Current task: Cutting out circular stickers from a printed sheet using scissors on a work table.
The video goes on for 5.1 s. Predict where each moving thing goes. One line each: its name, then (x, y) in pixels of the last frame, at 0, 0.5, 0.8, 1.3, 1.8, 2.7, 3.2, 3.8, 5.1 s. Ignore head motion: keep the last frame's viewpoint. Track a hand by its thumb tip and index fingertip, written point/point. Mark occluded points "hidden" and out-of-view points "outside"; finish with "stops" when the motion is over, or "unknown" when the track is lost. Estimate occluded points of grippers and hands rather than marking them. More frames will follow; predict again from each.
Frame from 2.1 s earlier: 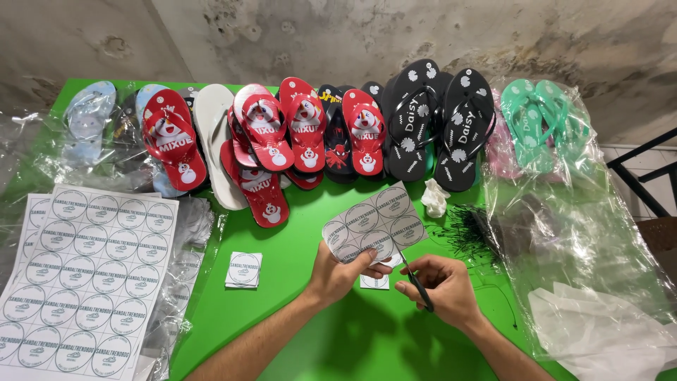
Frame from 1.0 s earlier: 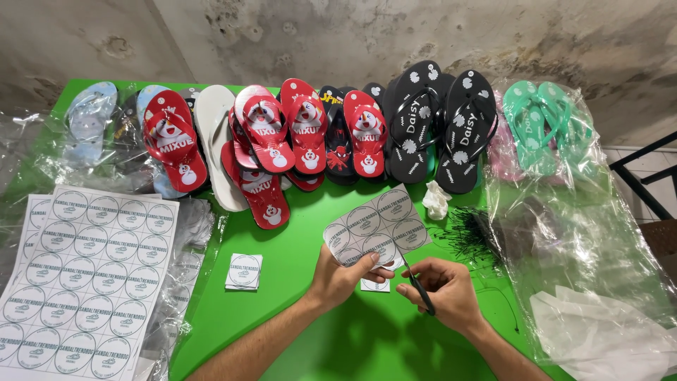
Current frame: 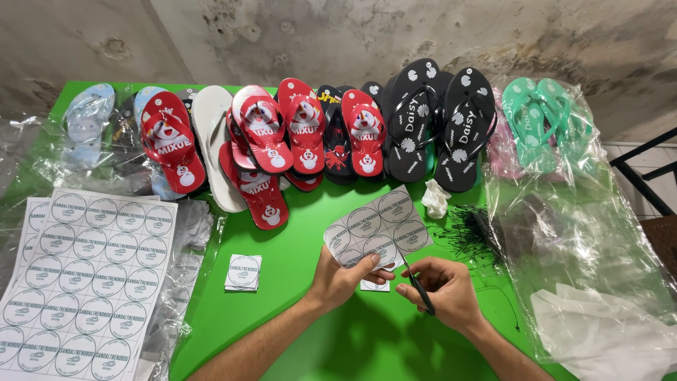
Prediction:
small printed sticker sheet: (378, 229) (378, 229) (378, 230) (379, 231) (379, 232) (381, 233) (383, 234) (383, 235) (386, 240)
left hand: (379, 255)/(382, 244) (380, 256)/(382, 244) (381, 257)/(383, 246) (380, 259)/(385, 250) (381, 259)/(385, 250) (382, 261)/(386, 251) (384, 262)/(389, 256) (386, 264)/(389, 256) (386, 267)/(390, 261)

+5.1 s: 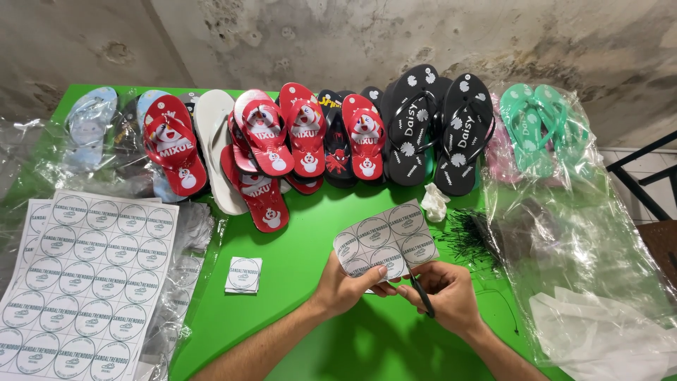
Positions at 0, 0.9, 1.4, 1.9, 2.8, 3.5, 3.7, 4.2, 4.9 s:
black-handled scissors: (415, 283) (416, 282) (416, 282) (415, 283) (413, 281) (466, 253) (453, 259) (449, 263) (407, 291)
small printed sticker sheet: (385, 242) (386, 243) (386, 243) (386, 244) (378, 234) (389, 244) (390, 242) (387, 244) (351, 215)
left hand: (385, 269)/(390, 263) (387, 270)/(390, 262) (387, 271)/(391, 264) (387, 270)/(390, 262) (378, 259)/(383, 253) (372, 259)/(368, 256) (373, 257)/(367, 249) (388, 271)/(393, 257) (358, 239)/(343, 264)
right hand: (398, 291)/(405, 279) (399, 291)/(407, 279) (399, 292)/(406, 278) (399, 291)/(407, 279) (396, 293)/(402, 278) (448, 259)/(452, 245) (430, 263)/(442, 250) (425, 266)/(438, 252) (393, 306)/(396, 293)

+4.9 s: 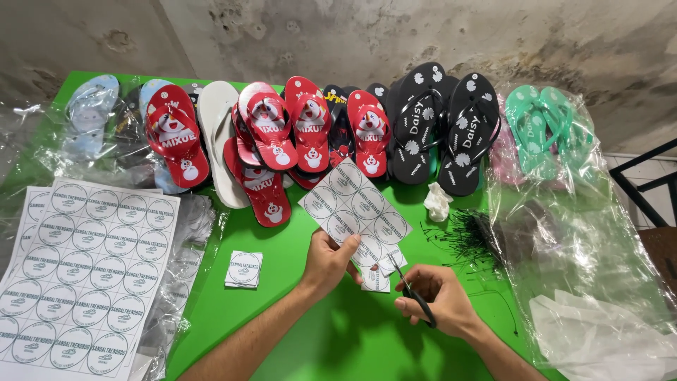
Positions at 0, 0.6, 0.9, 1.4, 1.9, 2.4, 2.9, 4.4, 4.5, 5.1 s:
small printed sticker sheet: (355, 213) (358, 218) (357, 218) (357, 218) (357, 219) (359, 219) (361, 221) (365, 225) stops
left hand: (362, 236)/(346, 262) (360, 242)/(361, 248) (359, 242)/(360, 252) (359, 243)/(360, 253) (358, 243)/(347, 260) (360, 245)/(355, 260) (361, 247)/(356, 261) (365, 249)/(362, 266) (366, 249)/(364, 263) (368, 251)/(368, 262)

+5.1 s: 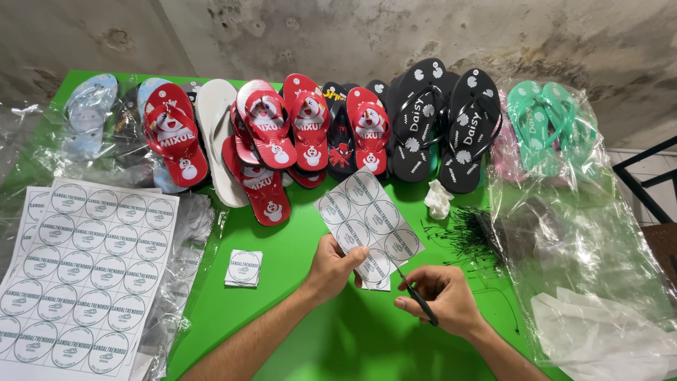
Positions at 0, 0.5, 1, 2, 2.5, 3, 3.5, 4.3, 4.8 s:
small printed sticker sheet: (369, 224) (371, 226) (372, 228) (374, 230) (377, 232) stops
left hand: (369, 249)/(368, 260) (371, 250)/(370, 260) (372, 251)/(370, 265) (373, 253)/(373, 265) (375, 253)/(374, 268) (376, 255)/(375, 270) (378, 255)/(378, 268) (379, 258)/(379, 272) (380, 258)/(379, 273)

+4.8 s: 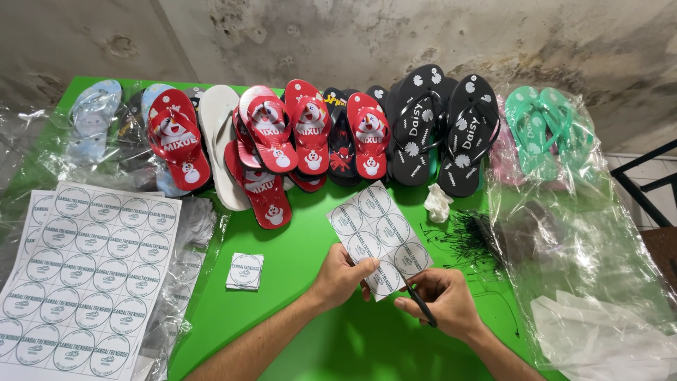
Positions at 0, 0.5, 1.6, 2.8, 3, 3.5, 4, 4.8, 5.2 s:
black-handled scissors: (411, 291) (412, 291) (429, 275) (445, 266) (444, 267) (444, 272) (447, 271) (445, 263) (428, 268)
small printed sticker sheet: (379, 239) (379, 240) (368, 234) (378, 235) (378, 236) (380, 237) (377, 247) (376, 275) (362, 236)
left hand: (379, 261)/(379, 276) (380, 262)/(380, 276) (370, 255)/(371, 263) (379, 272)/(365, 279) (385, 271)/(379, 275) (360, 259)/(377, 236) (307, 221)/(370, 234) (373, 270)/(379, 265) (357, 232)/(360, 228)
right hand: (397, 305)/(402, 293) (397, 303)/(402, 293) (408, 285)/(412, 268) (423, 267)/(432, 254) (421, 271)/(430, 255) (421, 276)/(430, 259) (425, 272)/(432, 258) (424, 265)/(434, 249) (409, 276)/(415, 259)

